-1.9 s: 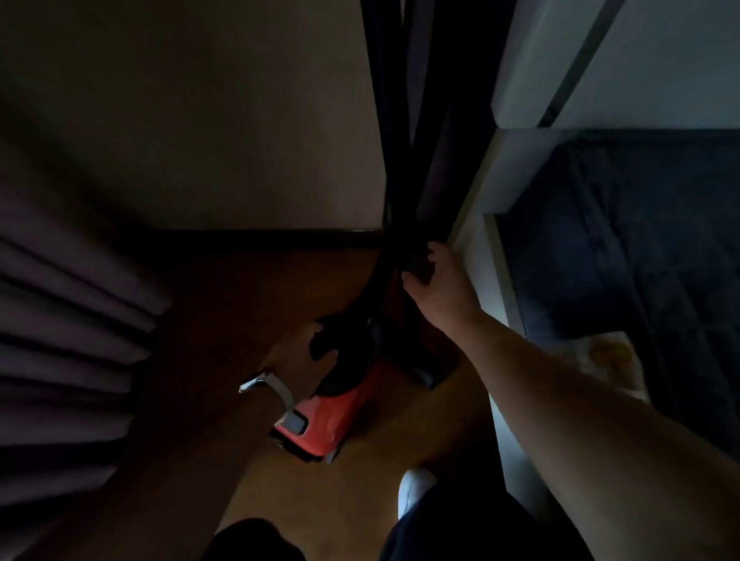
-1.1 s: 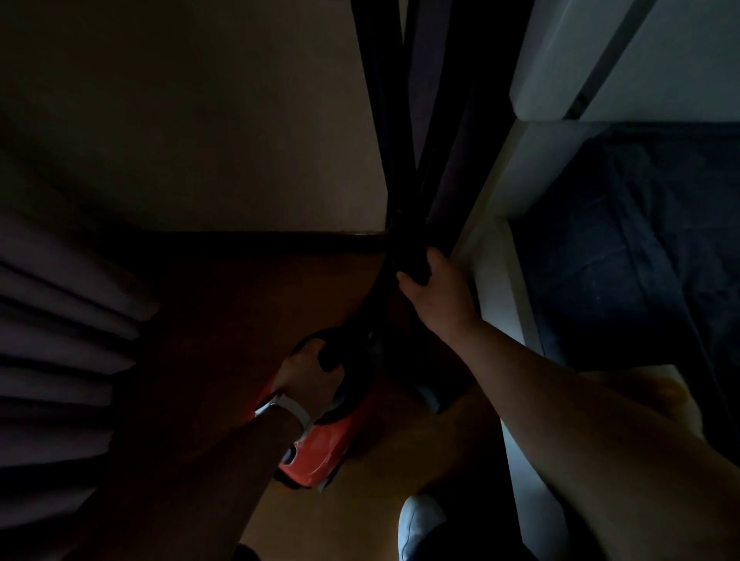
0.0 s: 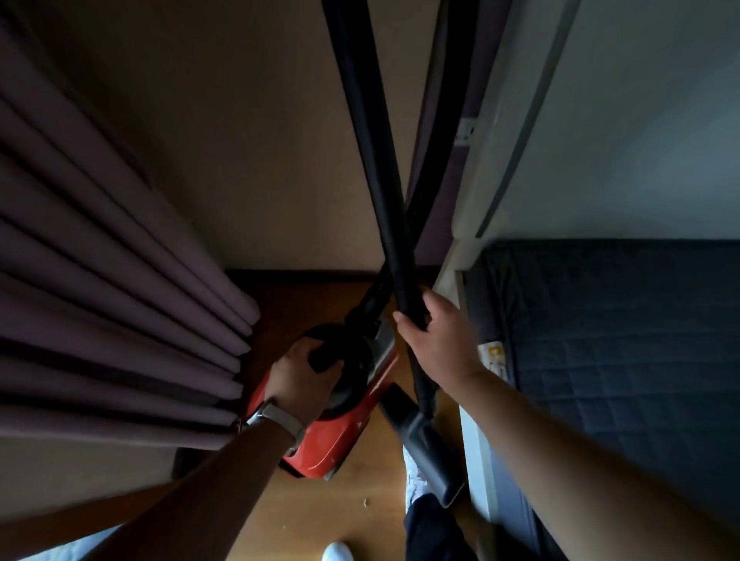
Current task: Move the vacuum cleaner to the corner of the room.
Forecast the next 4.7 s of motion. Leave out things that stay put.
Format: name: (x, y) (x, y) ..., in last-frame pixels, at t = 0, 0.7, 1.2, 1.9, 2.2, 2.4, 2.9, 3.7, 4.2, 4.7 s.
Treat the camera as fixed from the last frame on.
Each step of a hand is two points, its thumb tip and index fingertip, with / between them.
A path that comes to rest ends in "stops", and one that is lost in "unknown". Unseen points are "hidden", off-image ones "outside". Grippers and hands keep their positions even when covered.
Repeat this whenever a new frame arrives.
red canister vacuum cleaner: (328, 403) outside hidden hidden hidden hidden hidden hidden hidden hidden
left hand: (339, 361)/(326, 347) outside unknown
right hand: (396, 313)/(407, 306) outside unknown

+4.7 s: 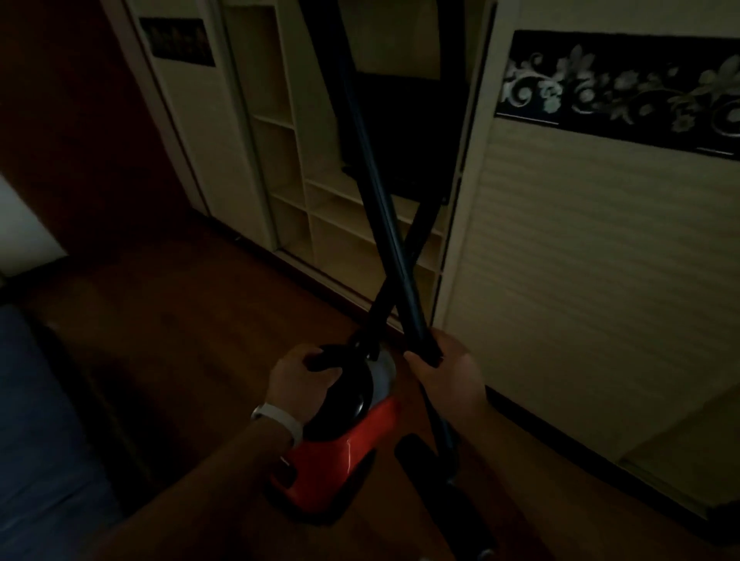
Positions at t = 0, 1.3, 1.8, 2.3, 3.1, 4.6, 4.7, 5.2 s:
red canister vacuum cleaner: (335, 430) (151, 246) (102, 223) (57, 202) outside outside outside outside
black vacuum wand with floor nozzle: (399, 278) (157, 146) (97, 149) (34, 137) outside outside outside outside
left hand: (338, 367)/(326, 352) (139, 212)/(130, 210) (83, 199)/(73, 198) (32, 182)/(24, 180) outside outside outside outside
right hand: (406, 350)/(414, 339) (179, 184)/(179, 175) (121, 177)/(119, 170) (65, 159)/(65, 152) outside outside outside outside

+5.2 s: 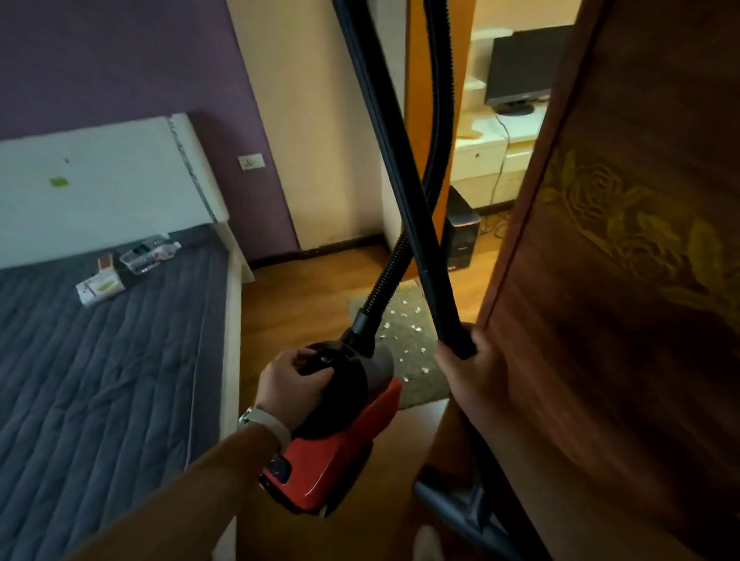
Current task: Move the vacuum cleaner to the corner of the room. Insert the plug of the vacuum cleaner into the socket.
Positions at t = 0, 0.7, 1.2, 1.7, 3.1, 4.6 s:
red canister vacuum cleaner: (330, 428) (276, 277) (241, 208) (264, 185) (305, 245) (309, 259)
black vacuum wand with floor nozzle: (430, 266) (336, 170) (316, 127) (316, 129) (347, 203) (348, 227)
left hand: (331, 370)/(319, 358) (274, 240)/(266, 232) (243, 181)/(239, 176) (266, 170)/(262, 166) (310, 231)/(307, 229) (312, 248)/(311, 242)
right hand: (435, 345)/(440, 337) (332, 208)/(338, 202) (304, 152)/(308, 150) (310, 143)/(313, 147) (337, 215)/(337, 217) (333, 243)/(337, 246)

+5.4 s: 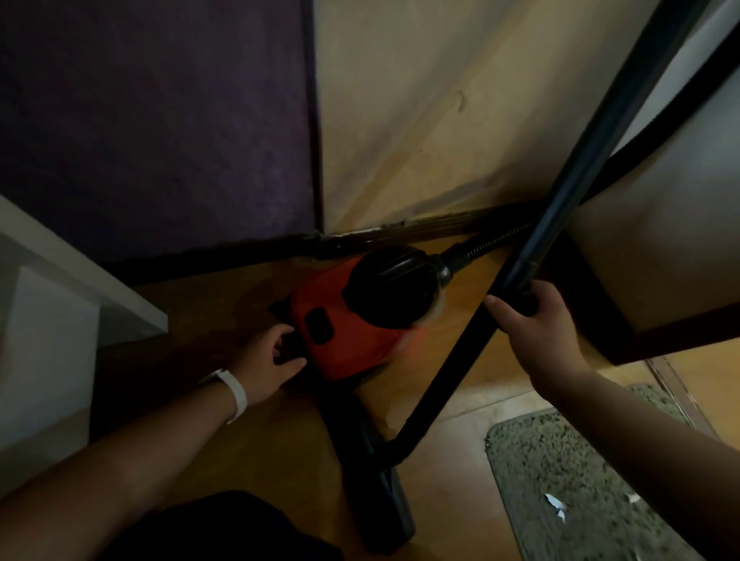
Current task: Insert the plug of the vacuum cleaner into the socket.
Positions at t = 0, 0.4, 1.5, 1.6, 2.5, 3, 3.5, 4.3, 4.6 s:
black vacuum wand with floor nozzle: (523, 266) (498, 256) (490, 265) stops
black power cord with plug: (289, 345) (289, 345) (259, 356) (250, 360) (189, 272) (89, 132) (173, 266) (278, 317) (272, 317)
left hand: (305, 359)/(293, 326) (298, 350)/(296, 336) (262, 350)/(264, 349) (258, 352)/(261, 352) (191, 263)/(192, 269) (98, 112)/(113, 130) (195, 256)/(195, 270) (292, 321)/(288, 309) (285, 325)/(280, 317)
right hand: (491, 294)/(511, 281) (467, 293)/(495, 279) (333, 309)/(328, 281) (345, 307)/(338, 281) (356, 302)/(354, 286) (362, 293)/(365, 277) (365, 288)/(371, 275) (358, 292)/(363, 276) (357, 291)/(362, 276)

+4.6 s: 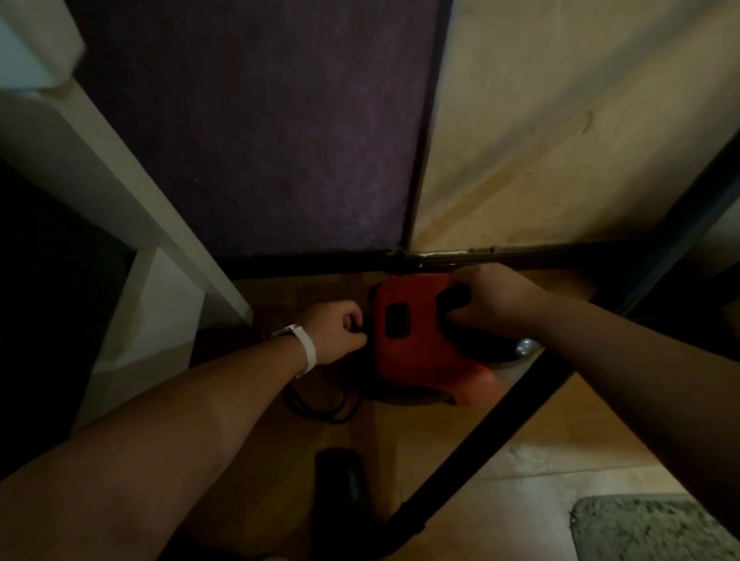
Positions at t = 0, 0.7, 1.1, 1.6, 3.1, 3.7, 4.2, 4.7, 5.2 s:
black power cord with plug: (354, 326) (344, 328) (345, 331) (298, 325) (335, 251) (310, 255) (368, 180) (472, 174) (533, 135)
left hand: (366, 336)/(362, 328) (349, 336)/(344, 337) (352, 338)/(352, 339) (289, 336)/(296, 337) (339, 254)/(331, 249) (313, 238)/(298, 238) (295, 117)/(295, 119) (339, 182)/(344, 189) (493, 335)/(485, 286)
right hand: (447, 312)/(453, 297) (459, 307)/(470, 288) (460, 307)/(471, 286) (466, 308)/(477, 289) (448, 312)/(458, 300) (422, 317)/(425, 290) (410, 334)/(415, 343) (547, 229)/(578, 245) (563, 173)/(590, 197)

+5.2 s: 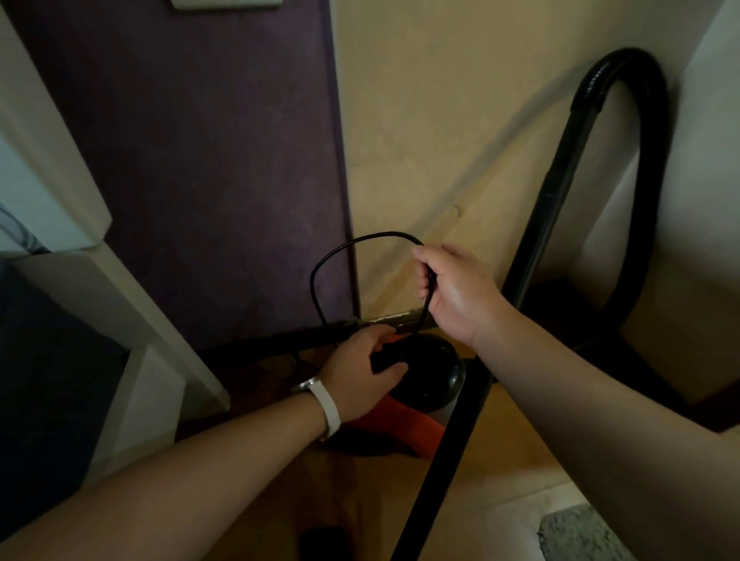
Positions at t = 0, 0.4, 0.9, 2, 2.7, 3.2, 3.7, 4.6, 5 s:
black power cord with plug: (387, 235) (406, 228) (360, 302) (300, 20) outside outside outside outside outside
left hand: (404, 365)/(396, 331) (415, 368)/(411, 364) (363, 304)/(368, 297) (260, 45)/(249, 21) (246, 88)/(244, 89) (238, 94)/(230, 90) (219, 80)/(213, 77) (255, 208)/(259, 198) (431, 383)/(437, 369)
right hand: (413, 252)/(425, 264) (439, 247)/(448, 261) (446, 269)/(454, 255) (301, 41)/(312, 66) outside/(210, 2) outside/(215, 14) outside (291, 127)/(320, 149) (459, 300)/(469, 318)

